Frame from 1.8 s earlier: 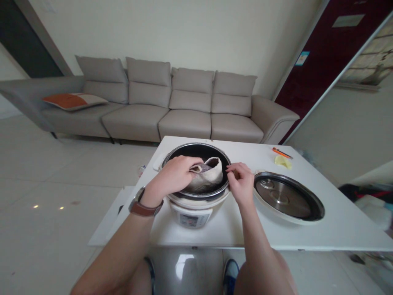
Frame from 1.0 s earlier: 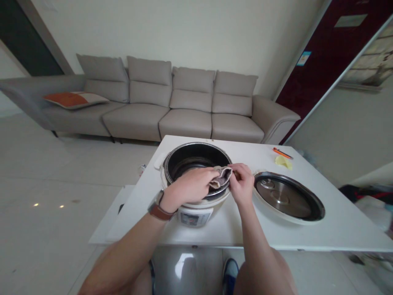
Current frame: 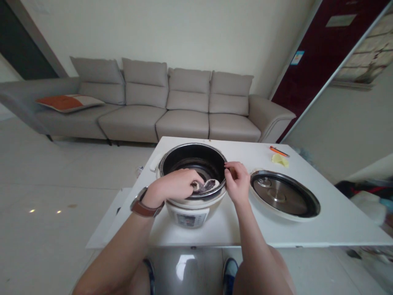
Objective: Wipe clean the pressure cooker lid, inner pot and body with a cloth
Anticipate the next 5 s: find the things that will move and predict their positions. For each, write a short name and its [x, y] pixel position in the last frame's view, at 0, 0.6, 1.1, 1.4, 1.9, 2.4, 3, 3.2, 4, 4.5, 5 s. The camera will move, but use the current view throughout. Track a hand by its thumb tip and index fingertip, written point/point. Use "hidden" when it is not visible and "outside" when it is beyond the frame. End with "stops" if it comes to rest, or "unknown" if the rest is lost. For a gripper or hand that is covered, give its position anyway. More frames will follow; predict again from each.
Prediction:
beige patterned cloth: [206, 187] [213, 181] [208, 184] [212, 178] [209, 184] [207, 186] [209, 184] [203, 187] [202, 188] [203, 184] [210, 183]
left hand: [189, 189]/[199, 197] [201, 187]/[213, 191] [194, 186]/[206, 190] [200, 183]/[212, 181] [197, 187]/[206, 194] [192, 188]/[201, 195] [196, 188]/[205, 195] [186, 188]/[199, 194] [187, 188]/[198, 194] [187, 185]/[198, 190] [198, 184]/[206, 190]

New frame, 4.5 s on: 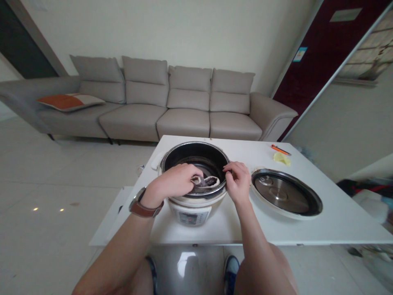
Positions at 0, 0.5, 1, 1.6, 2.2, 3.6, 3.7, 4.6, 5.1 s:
beige patterned cloth: [206, 183] [212, 181] [204, 172] [207, 183] [208, 183] [214, 173] [213, 178] [210, 181] [204, 174]
left hand: [190, 183]/[200, 189] [200, 183]/[209, 189] [190, 170]/[203, 168] [191, 182]/[203, 188] [197, 185]/[206, 194] [206, 180]/[216, 184] [204, 185]/[211, 193] [198, 184]/[210, 192] [186, 173]/[201, 173]
right hand: [229, 172]/[223, 174] [230, 172]/[225, 171] [228, 169]/[225, 161] [228, 168]/[227, 159] [228, 170]/[225, 159] [226, 167]/[224, 160] [227, 167]/[225, 160] [231, 166]/[225, 159] [228, 169]/[223, 162]

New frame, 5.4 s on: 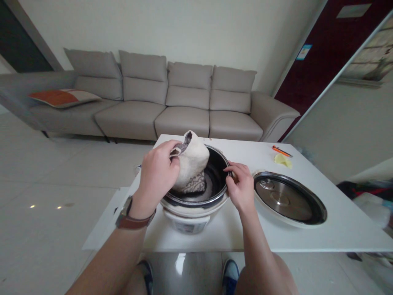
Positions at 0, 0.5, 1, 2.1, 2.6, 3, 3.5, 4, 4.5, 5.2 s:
beige patterned cloth: [191, 163] [206, 183] [208, 188] [214, 185] [201, 172] [208, 183] [201, 168] [207, 186] [194, 158] outside
left hand: [174, 157]/[183, 145] [193, 188]/[201, 194] [198, 185]/[198, 192] [202, 189]/[212, 196] [181, 171]/[193, 165] [197, 185]/[207, 190] [190, 167]/[199, 160] [193, 187]/[206, 190] [178, 149]/[179, 131] [237, 271]/[239, 216]
right hand: [229, 177]/[223, 172] [227, 174]/[223, 175] [227, 173]/[224, 175] [231, 171]/[226, 176] [229, 174]/[222, 169] [229, 174]/[222, 171] [229, 176]/[223, 174] [233, 177]/[224, 181] [242, 167]/[233, 167] [285, 278]/[240, 242]

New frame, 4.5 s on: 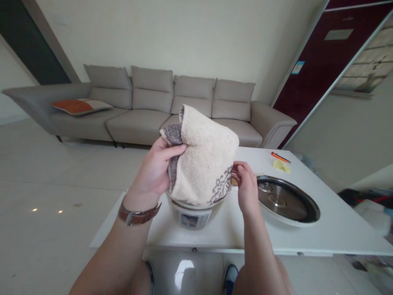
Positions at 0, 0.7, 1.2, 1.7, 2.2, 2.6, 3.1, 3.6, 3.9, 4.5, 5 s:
beige patterned cloth: [200, 156] [234, 256] [271, 194] [187, 172] [192, 182] [189, 169] [188, 183] [186, 167] [182, 175] [191, 166] [182, 176]
left hand: [189, 148]/[190, 135] [229, 219]/[232, 191] [168, 157]/[169, 154] [164, 159]/[166, 157] stops
right hand: [239, 166]/[231, 166] [268, 245]/[236, 225] [276, 197]/[268, 190] [184, 178]/[184, 180] [194, 187]/[194, 188] [186, 168]/[186, 168] [188, 193]/[189, 194] [185, 169]/[183, 170] [179, 186]/[178, 189] [189, 165]/[185, 161] [182, 191]/[179, 191]

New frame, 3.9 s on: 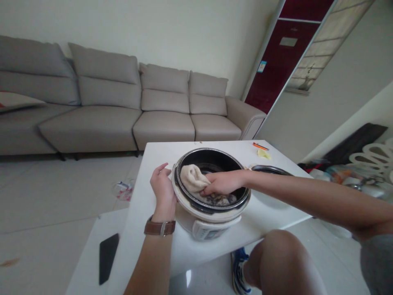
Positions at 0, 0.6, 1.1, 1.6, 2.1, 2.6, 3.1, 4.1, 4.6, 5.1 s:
beige patterned cloth: [201, 184] [208, 172] [202, 185] [210, 176] [198, 180] [209, 181] [202, 175] [212, 181] [206, 176] [200, 187]
right hand: [203, 198]/[200, 201] [207, 171]/[199, 167] [209, 203]/[202, 204] [212, 175]/[204, 171] [196, 195]/[186, 192] [217, 186]/[209, 184] [204, 178]/[195, 174] [224, 185]/[217, 184] [213, 174]/[211, 176] [205, 200]/[200, 202]

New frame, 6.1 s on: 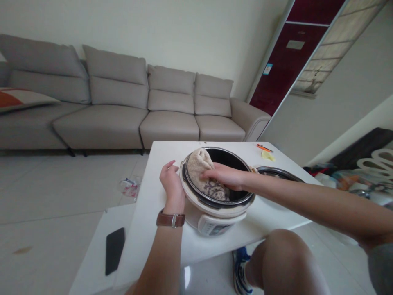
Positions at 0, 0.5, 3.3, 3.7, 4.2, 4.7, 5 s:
beige patterned cloth: [203, 175] [212, 185] hidden [218, 167] [206, 180] [220, 175] [203, 169]
right hand: [201, 181]/[194, 177] [224, 200]/[219, 199] unknown

